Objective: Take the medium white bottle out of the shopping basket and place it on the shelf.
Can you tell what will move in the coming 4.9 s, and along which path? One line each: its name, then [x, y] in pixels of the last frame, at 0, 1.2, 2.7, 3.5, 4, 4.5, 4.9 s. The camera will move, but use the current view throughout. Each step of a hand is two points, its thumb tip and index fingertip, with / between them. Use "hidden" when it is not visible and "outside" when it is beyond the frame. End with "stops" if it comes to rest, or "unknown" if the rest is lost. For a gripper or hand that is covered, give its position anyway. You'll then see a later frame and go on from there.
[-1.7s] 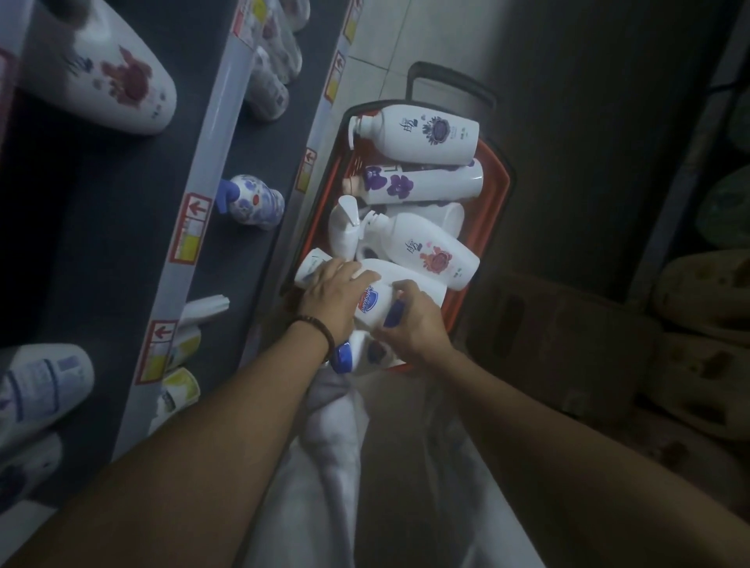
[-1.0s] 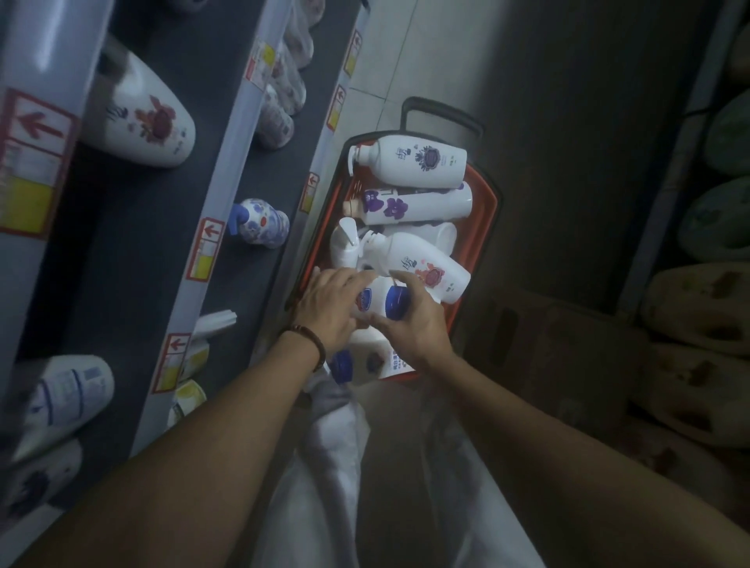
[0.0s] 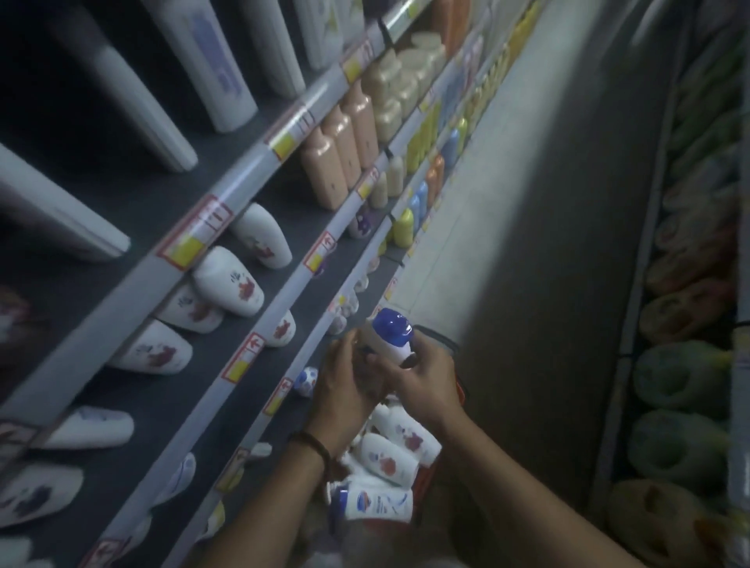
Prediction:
white bottle with blue cap: [382, 345] [221, 211] [114, 156] [106, 151] stops
left hand: [388, 375]/[366, 328] [232, 252]/[197, 220] [101, 154]/[88, 152] [166, 170]/[114, 165] [228, 146]/[201, 125] [251, 108]/[215, 91] [250, 61]/[207, 28]
right hand: [374, 355]/[382, 333] [175, 174]/[188, 150] [117, 144]/[100, 124] [167, 125]/[163, 116] [235, 90]/[234, 85] [291, 48]/[297, 26] [274, 20]/outside

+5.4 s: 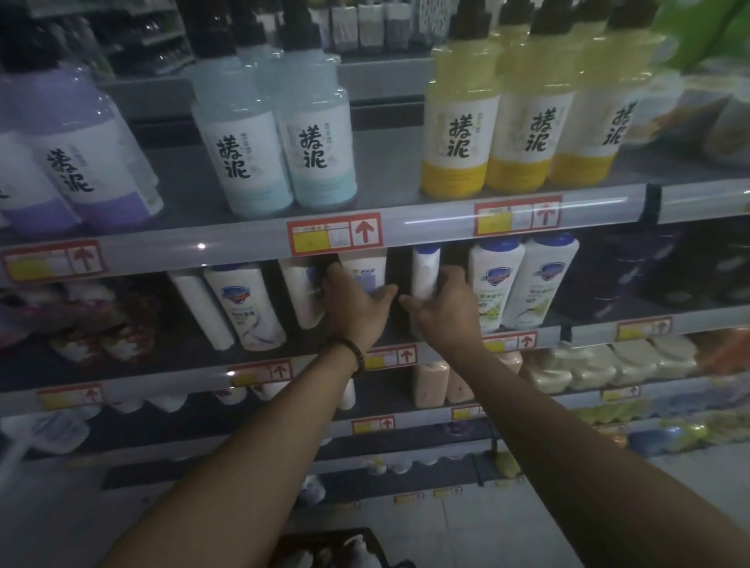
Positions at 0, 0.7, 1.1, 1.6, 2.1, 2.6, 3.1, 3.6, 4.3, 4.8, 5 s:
left hand: [392, 284]/[349, 266] [381, 296]/[338, 284] [423, 315]/[406, 288] [413, 325]/[403, 290] [425, 328]/[413, 292] [369, 308]/[351, 286] [367, 304]/[353, 272] [357, 312]/[347, 291] [354, 305]/[342, 276] [372, 310]/[354, 281] [378, 305]/[364, 284]
right hand: [402, 297]/[438, 273] [398, 299]/[426, 276] [410, 306]/[423, 281] [423, 327]/[429, 301] [429, 327]/[430, 306] [377, 316]/[372, 297] [370, 314]/[366, 291] [345, 310]/[364, 275] [355, 303]/[369, 287] [392, 320]/[399, 301] [431, 314]/[452, 303]

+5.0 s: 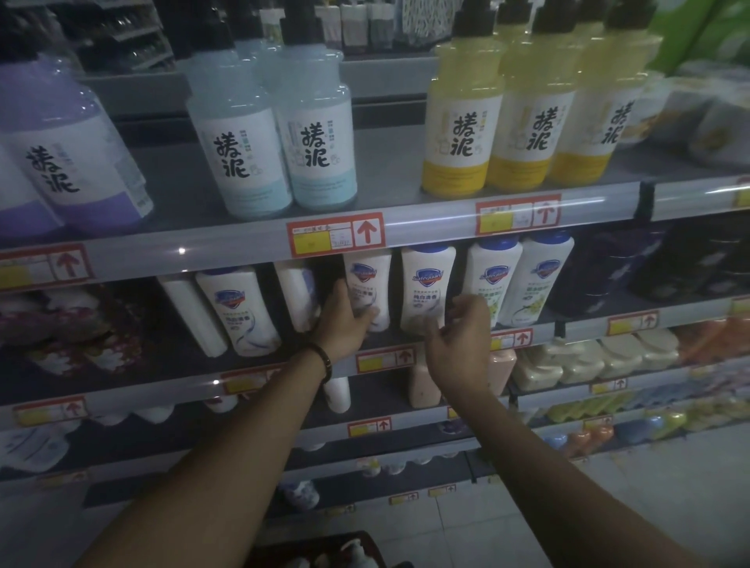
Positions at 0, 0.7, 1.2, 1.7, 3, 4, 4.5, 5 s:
white bottle with blue cap: [368, 289] [387, 285] stops
white bottle with blue cap: [298, 294] [298, 294] [298, 294] [298, 294] [315, 293] [323, 288] [328, 288] [338, 286]
left hand: [376, 306]/[361, 285] [391, 293]/[380, 276] [396, 293]/[385, 273] [394, 301]/[379, 280] [320, 320]/[311, 295] [323, 297]/[312, 288] [332, 295]/[318, 287] [335, 294]/[324, 286]
right hand: [431, 314]/[451, 302] [421, 314]/[436, 306] [420, 312]/[434, 302] [418, 318]/[438, 305] [312, 311]/[316, 286] [329, 295]/[331, 282] [340, 321]/[334, 310] [345, 310]/[345, 297]

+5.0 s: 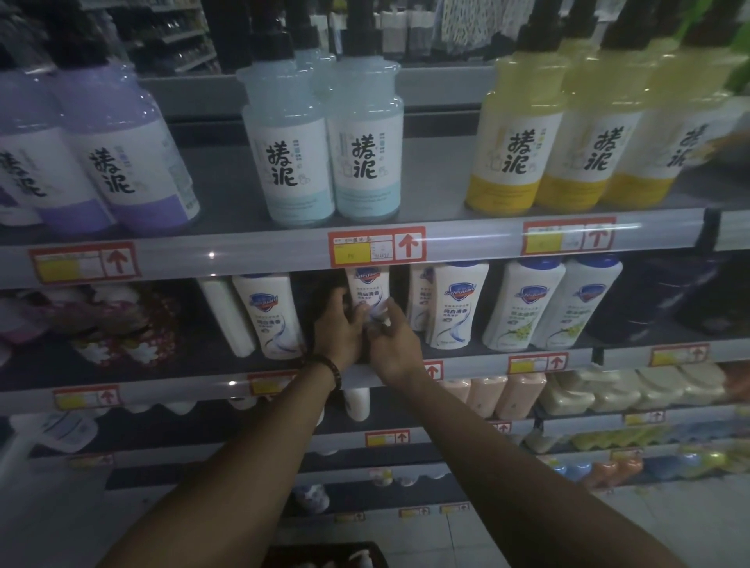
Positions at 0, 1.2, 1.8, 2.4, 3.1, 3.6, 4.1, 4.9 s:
white bottle with blue cap: [271, 314] [271, 314] [271, 314] [270, 314] [303, 302] [326, 298] [333, 296] [335, 296]
left hand: [365, 303]/[355, 293] [380, 305]/[367, 295] [351, 325]/[356, 314] [276, 342]/[243, 317] [310, 327]/[293, 299] [336, 319]/[314, 292] [348, 315]/[323, 285] [343, 320]/[325, 291]
right hand: [375, 320]/[375, 307] [383, 321]/[388, 300] [373, 328]/[371, 314] [276, 343]/[276, 322] [308, 328]/[306, 305] [328, 321]/[325, 302] [332, 320]/[330, 306] [337, 322]/[334, 314]

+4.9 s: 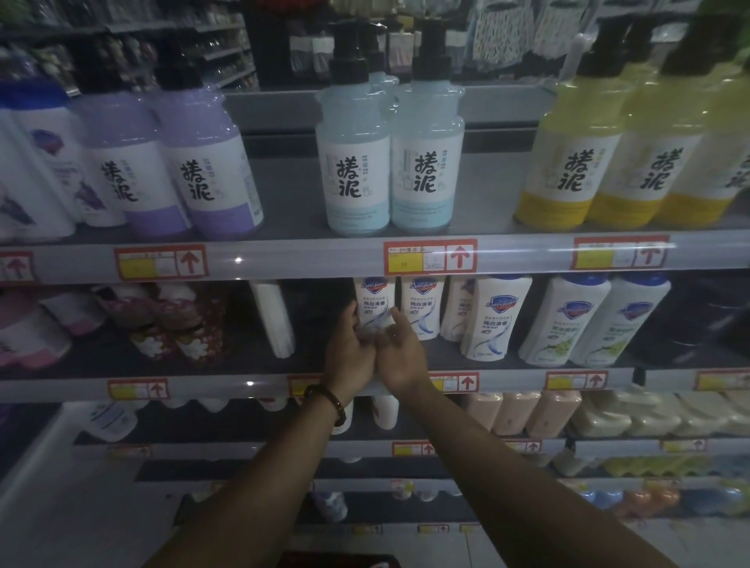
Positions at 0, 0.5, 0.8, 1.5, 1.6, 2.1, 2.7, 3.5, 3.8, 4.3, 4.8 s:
white bottle with blue cap: [273, 319] [273, 319] [272, 316] [274, 313] [277, 313] [306, 319] [379, 319] [444, 318] stops
left hand: [384, 327]/[366, 298] [273, 344]/[265, 335] [262, 335]/[256, 314] [278, 318]/[274, 299] [284, 320]/[277, 302] [305, 327]/[299, 315] [375, 338]/[364, 318] [445, 339]/[437, 313] [451, 340]/[442, 314] [445, 348]/[440, 318] [397, 375]/[398, 351]
right hand: [379, 329]/[377, 321] [326, 347]/[316, 333] [280, 342]/[281, 328] [269, 336]/[275, 328] [276, 335]/[281, 329] [316, 343]/[313, 326] [370, 335]/[387, 312] [428, 337]/[441, 315] [434, 341]/[441, 324] [434, 350]/[447, 335] [431, 380]/[438, 364]

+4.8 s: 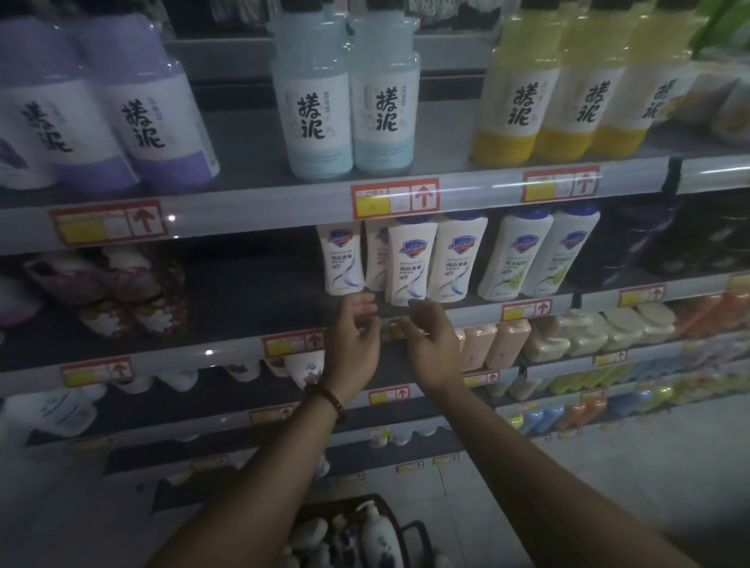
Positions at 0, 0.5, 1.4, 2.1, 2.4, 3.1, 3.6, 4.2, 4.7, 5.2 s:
white bottle with blue cap: hidden hidden outside outside outside outside outside [231, 529] [259, 431] [314, 334]
left hand: [372, 319]/[371, 298] [327, 370]/[323, 354] outside outside outside outside outside [198, 550]/[200, 537] [241, 449]/[244, 437] [320, 328]/[321, 316]
right hand: [404, 320]/[409, 306] [372, 348]/[364, 343] [277, 512]/[269, 505] outside outside outside outside [216, 539]/[213, 538] [262, 438]/[256, 431] [342, 323]/[337, 321]

